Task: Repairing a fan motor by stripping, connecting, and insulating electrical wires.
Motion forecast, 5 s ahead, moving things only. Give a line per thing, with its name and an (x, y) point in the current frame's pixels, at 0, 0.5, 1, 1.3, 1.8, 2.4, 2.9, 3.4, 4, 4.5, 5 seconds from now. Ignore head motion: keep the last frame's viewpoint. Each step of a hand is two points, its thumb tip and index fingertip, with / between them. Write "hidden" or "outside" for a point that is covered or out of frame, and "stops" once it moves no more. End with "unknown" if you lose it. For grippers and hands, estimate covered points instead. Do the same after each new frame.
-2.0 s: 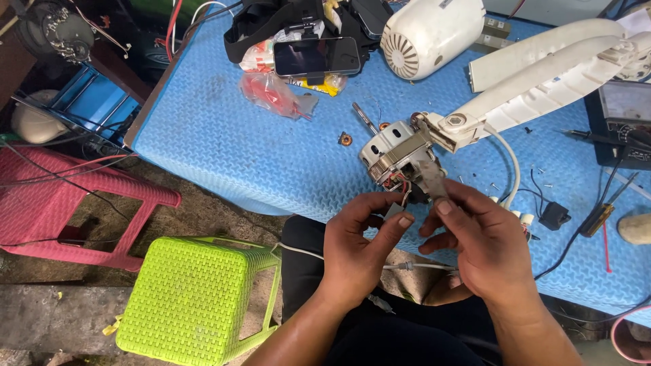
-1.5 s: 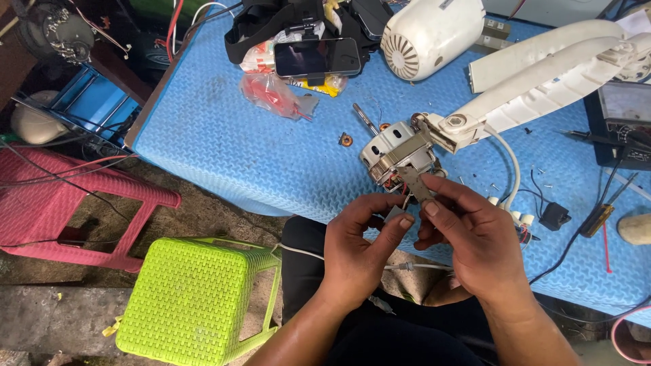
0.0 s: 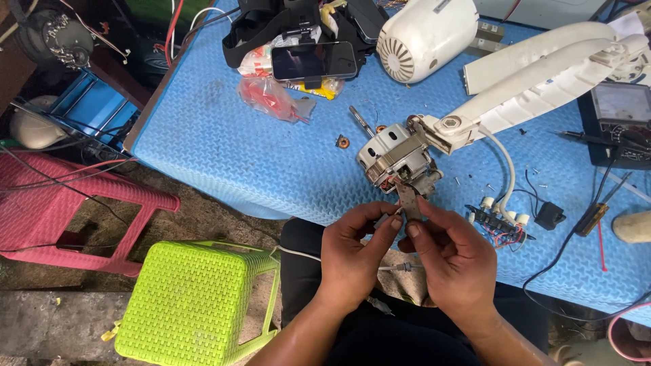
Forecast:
small gray capacitor with wires: (384, 222) (387, 225) (388, 225) (390, 227) (390, 229) (381, 221) (381, 214) (372, 192) (373, 194) (376, 192) (381, 200)
flat metal cutter blade: (409, 202) (407, 202) (410, 214) (453, 206) (454, 239) hidden hidden hidden (409, 184) (414, 170) (421, 156)
left hand: (395, 221)/(396, 211) (397, 223)/(395, 210) (396, 225)/(398, 210) (400, 228)/(399, 211) (398, 236)/(399, 214) (381, 230)/(381, 206) (380, 223)/(381, 204) (376, 197)/(373, 180) (390, 204)/(375, 171) (388, 198)/(377, 174) (397, 214)/(382, 184)
right hand: (414, 234)/(420, 204) (415, 230)/(417, 202) (426, 241)/(418, 212) (455, 227)/(449, 216) (429, 242)/(428, 227) (418, 251)/(424, 252) (408, 205)/(399, 186) (425, 188)/(398, 172) (424, 185)/(395, 173) (412, 171)/(389, 162) (429, 173)/(419, 153)

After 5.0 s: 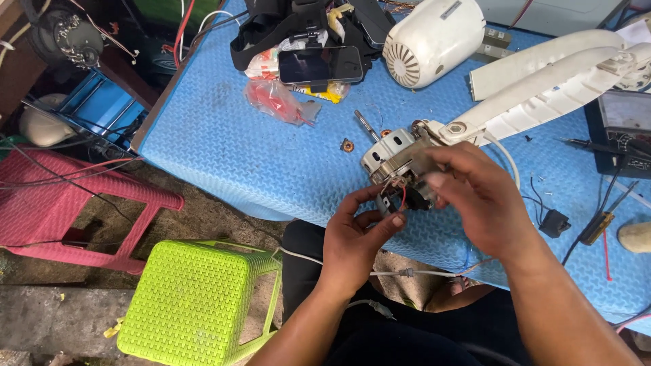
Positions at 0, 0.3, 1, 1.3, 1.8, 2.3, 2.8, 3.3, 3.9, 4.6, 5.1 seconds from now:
small gray capacitor with wires: (384, 205) (394, 215) (390, 220) (392, 222) (379, 222) (384, 224) (383, 225) (385, 225) (377, 221) stops
flat metal cutter blade: (425, 163) (423, 189) (446, 219) (448, 223) (432, 223) (413, 219) (407, 219) (406, 215) (403, 212) (412, 212) (405, 214)
left hand: (400, 219)/(385, 189) (401, 226)/(394, 203) (375, 215)/(384, 212) (382, 219)/(389, 224) (390, 234)/(384, 216) (395, 237)/(385, 215) (392, 236)/(385, 216) (392, 235)/(388, 218) (390, 228)/(387, 206) (391, 233)/(388, 215) (388, 226)/(387, 211)
right hand: (433, 179)/(423, 160) (418, 202)/(411, 177) (418, 216)/(412, 208) (420, 219)/(414, 209) (438, 243)/(436, 228) (420, 241)/(425, 220) (413, 237)/(414, 217) (411, 233)/(414, 212) (412, 230)/(412, 208) (423, 229)/(425, 208) (416, 232)/(418, 213)

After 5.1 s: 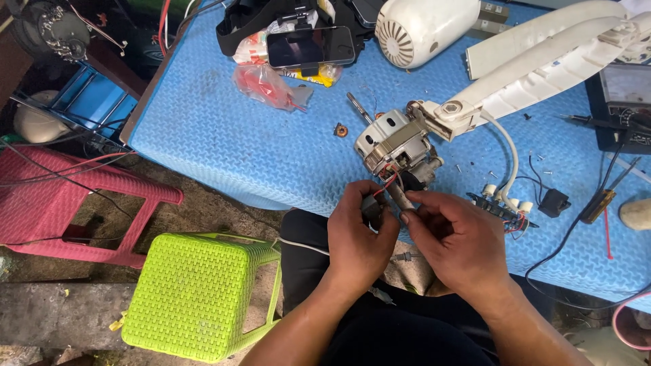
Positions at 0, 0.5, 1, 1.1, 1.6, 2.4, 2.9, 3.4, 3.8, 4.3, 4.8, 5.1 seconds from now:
left hand: (383, 210)/(381, 194) (383, 208)/(381, 189) (390, 212)/(384, 195) (391, 213)/(384, 194) (382, 207)/(385, 190) (384, 209)/(384, 195) (395, 215)/(387, 197) (396, 216)/(387, 198) (391, 215)/(381, 199) stops
right hand: (411, 215)/(414, 195) (406, 210)/(409, 193) (403, 220)/(405, 199) (405, 220)/(403, 201) (409, 217)/(407, 195) (406, 209)/(408, 196) (407, 217)/(406, 205) (410, 222)/(411, 205) (407, 221)/(411, 206) (405, 222)/(408, 207) stops

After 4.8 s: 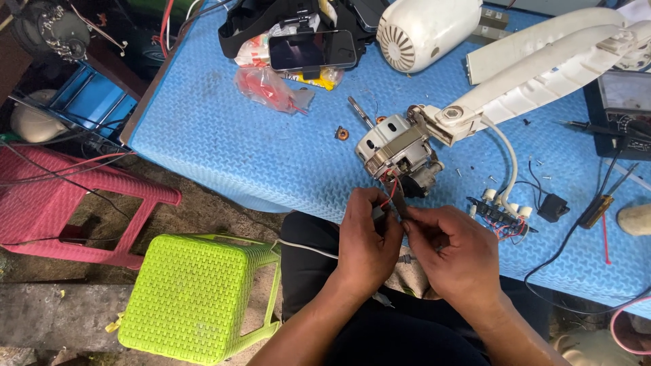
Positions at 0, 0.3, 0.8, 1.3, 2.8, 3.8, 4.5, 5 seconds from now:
left hand: (394, 214)/(387, 202) (394, 214)/(386, 202) (385, 224)/(382, 201) (388, 226)/(377, 200) (390, 226)/(380, 199) (384, 220)/(374, 199) (386, 221)/(376, 202) (390, 222)/(383, 198)
right hand: (410, 226)/(410, 211) (408, 224)/(406, 211) (414, 221)/(414, 207) (424, 222)/(424, 208) (410, 229)/(410, 215) (409, 228)/(412, 217) (411, 235)/(416, 224) (413, 225)/(412, 213)

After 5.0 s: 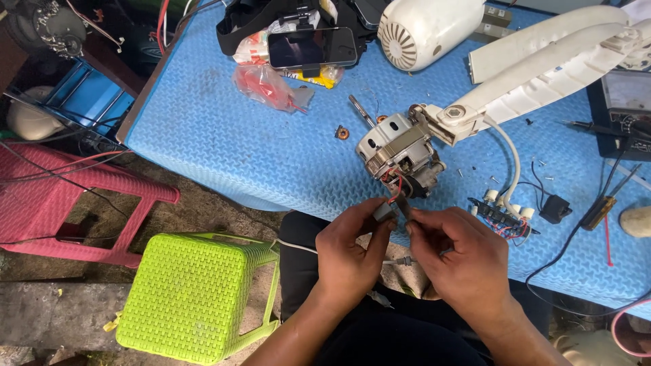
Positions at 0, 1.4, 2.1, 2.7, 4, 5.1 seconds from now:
small gray capacitor with wires: (384, 211) (380, 206) (373, 196) (373, 186) (385, 203) (384, 205)
flat metal cutter blade: (404, 206) (404, 204) (488, 194) hidden hidden hidden
left hand: (390, 225)/(383, 200) (392, 220)/(382, 199) (379, 208)/(370, 172) (376, 198)/(372, 169) (395, 206)/(376, 190) (395, 210)/(379, 194)
right hand: (414, 227)/(413, 215) (413, 237)/(415, 222) (451, 230)/(456, 208) (406, 200)/(405, 189) (414, 197)/(413, 186) (417, 200)/(414, 185)

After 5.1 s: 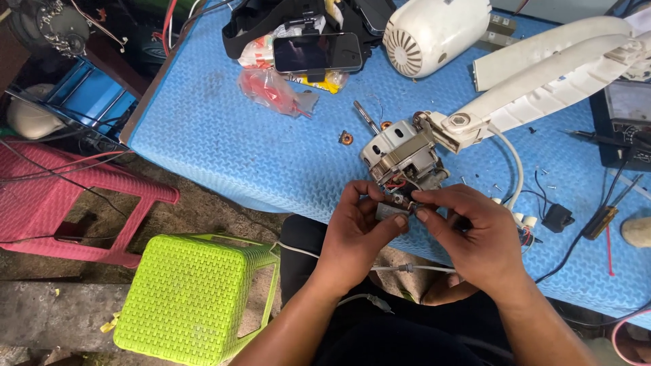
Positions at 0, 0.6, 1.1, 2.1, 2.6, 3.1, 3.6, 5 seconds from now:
small gray capacitor with wires: (390, 212) (382, 209) (380, 215) (384, 221) (379, 223) (370, 218) stops
flat metal cutter blade: hidden hidden (456, 212) (419, 213) (411, 213) (408, 216) stops
right hand: (423, 208)/(420, 193) (420, 204)/(412, 196) (442, 229)/(445, 204) (426, 234)/(428, 209) (421, 233)/(421, 210) (416, 237)/(417, 214) (413, 235)/(415, 214) (409, 233)/(413, 213)

